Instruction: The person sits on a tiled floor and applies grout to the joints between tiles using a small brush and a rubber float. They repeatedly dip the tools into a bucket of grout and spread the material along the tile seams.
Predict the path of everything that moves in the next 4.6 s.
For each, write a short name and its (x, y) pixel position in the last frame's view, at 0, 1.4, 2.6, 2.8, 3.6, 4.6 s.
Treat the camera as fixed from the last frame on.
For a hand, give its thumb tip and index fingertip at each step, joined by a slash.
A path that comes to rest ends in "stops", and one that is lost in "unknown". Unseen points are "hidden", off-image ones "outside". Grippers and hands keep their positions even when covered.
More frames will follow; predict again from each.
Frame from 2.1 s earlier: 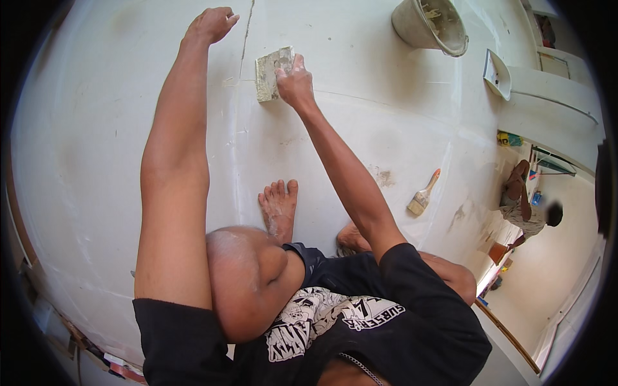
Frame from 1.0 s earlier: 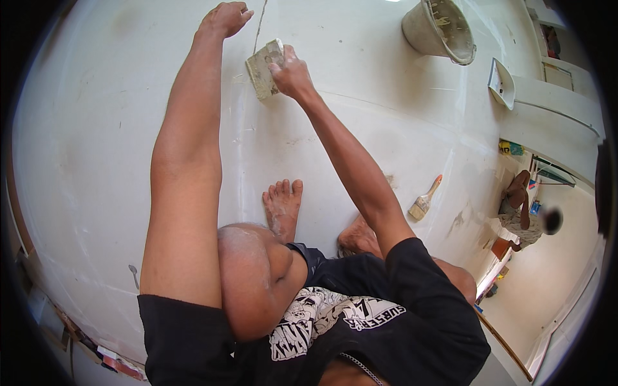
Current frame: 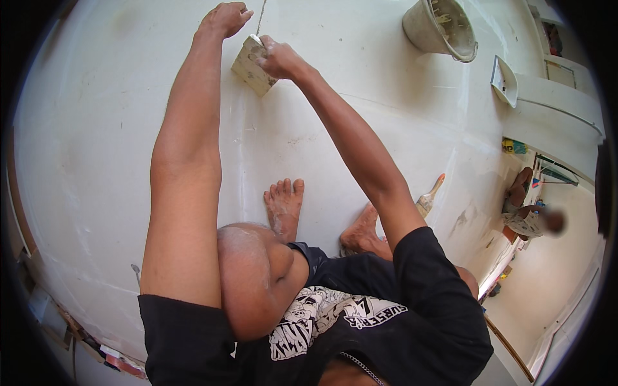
grout-stained rectangular scraper: (256, 66) (244, 76) (239, 108) (239, 109) (240, 108) (246, 98)
left hand: (250, 12)/(242, 13) (237, 14)/(226, 14) (235, 9)/(223, 10) (230, 10)/(219, 12) (231, 8)/(220, 10) (227, 14)/(216, 15)
right hand: (261, 60)/(262, 43) (245, 68)/(232, 55) (244, 100)/(228, 89) (244, 101)/(228, 90) (240, 103)/(228, 87) (246, 94)/(235, 76)

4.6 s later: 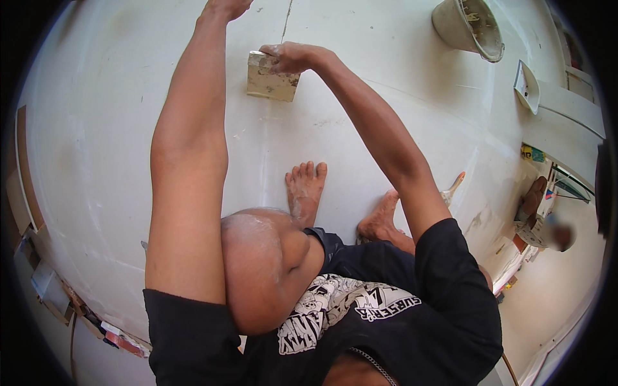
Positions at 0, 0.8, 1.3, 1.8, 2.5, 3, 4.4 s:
grout-stained rectangular scraper: (272, 77) (264, 116) (258, 119) (262, 106) (253, 141) (265, 110) (246, 185)
right hand: (272, 73)/(261, 55) (263, 109)/(255, 92) (258, 114)/(248, 98) (260, 101)/(253, 82) (253, 134)/(244, 116) (266, 106)/(258, 89) (254, 190)/(241, 173)

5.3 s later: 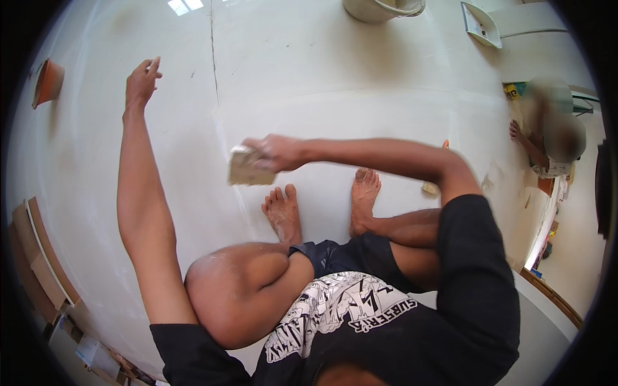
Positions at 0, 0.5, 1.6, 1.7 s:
grout-stained rectangular scraper: (252, 166) (433, 115) (400, 104) (398, 104)
left hand: (158, 57)/(156, 62) (122, 159)/(124, 159) (114, 160)/(112, 163) (113, 160)/(111, 164)
right hand: (255, 167)/(245, 149) (441, 109)/(441, 108) (406, 96)/(412, 91) (404, 96)/(410, 91)

